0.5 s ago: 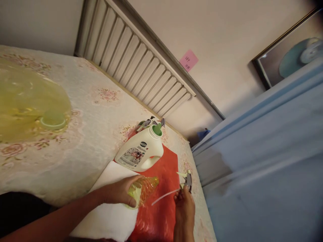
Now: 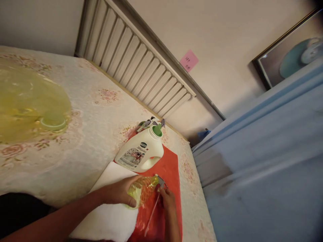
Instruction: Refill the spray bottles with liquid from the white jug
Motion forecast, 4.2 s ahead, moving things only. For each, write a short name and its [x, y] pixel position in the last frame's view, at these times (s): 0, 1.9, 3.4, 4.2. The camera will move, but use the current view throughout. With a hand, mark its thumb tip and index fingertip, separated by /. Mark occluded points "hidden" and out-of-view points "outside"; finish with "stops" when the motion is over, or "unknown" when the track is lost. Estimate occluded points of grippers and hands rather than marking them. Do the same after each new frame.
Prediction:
yellow translucent spray bottle: [143, 190] [137, 195] [135, 197] [139, 169]
grey trigger spray head with tube: [161, 183] [152, 185] stops
white jug with green spout: [141, 149] [141, 149] [135, 146] [184, 142]
left hand: [135, 210]/[148, 179] [132, 210]/[145, 182] [132, 210]/[144, 190] [139, 178]/[143, 158]
right hand: [160, 186]/[159, 193] [144, 194]/[146, 187] [146, 151]/[148, 147] [196, 147]/[200, 147]

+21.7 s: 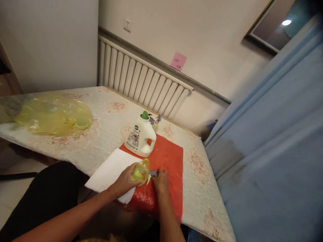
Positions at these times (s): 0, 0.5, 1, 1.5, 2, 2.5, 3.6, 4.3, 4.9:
yellow translucent spray bottle: [140, 172] [150, 173] [151, 177] stops
grey trigger spray head with tube: [153, 174] [182, 175] [200, 165] [190, 151] [166, 164] [162, 168] [163, 172] [160, 165] [161, 166]
left hand: [141, 180]/[140, 164] [151, 183]/[151, 167] [153, 185]/[154, 170] [151, 186]/[153, 168] [151, 186]/[153, 168] [154, 185]/[153, 169] [151, 187]/[153, 168] unknown
right hand: [155, 177]/[157, 170] [179, 175]/[179, 175] [191, 167]/[196, 162] [181, 153]/[186, 148] [161, 167]/[163, 162] [157, 172]/[160, 166] [163, 174]/[164, 160] [157, 169]/[160, 169] [157, 172]/[157, 169]

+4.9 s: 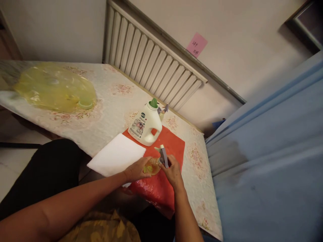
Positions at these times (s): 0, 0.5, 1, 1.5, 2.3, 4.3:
left hand: [150, 175]/[153, 158] [150, 175]/[154, 158] [151, 175]/[154, 160] [152, 175]/[154, 160] [152, 174]/[154, 159] [137, 153]/[139, 148]
right hand: [160, 163]/[160, 160] [159, 163]/[161, 161] [157, 163]/[160, 159] [157, 162]/[162, 163] [159, 163]/[160, 160] [151, 164]/[162, 158]

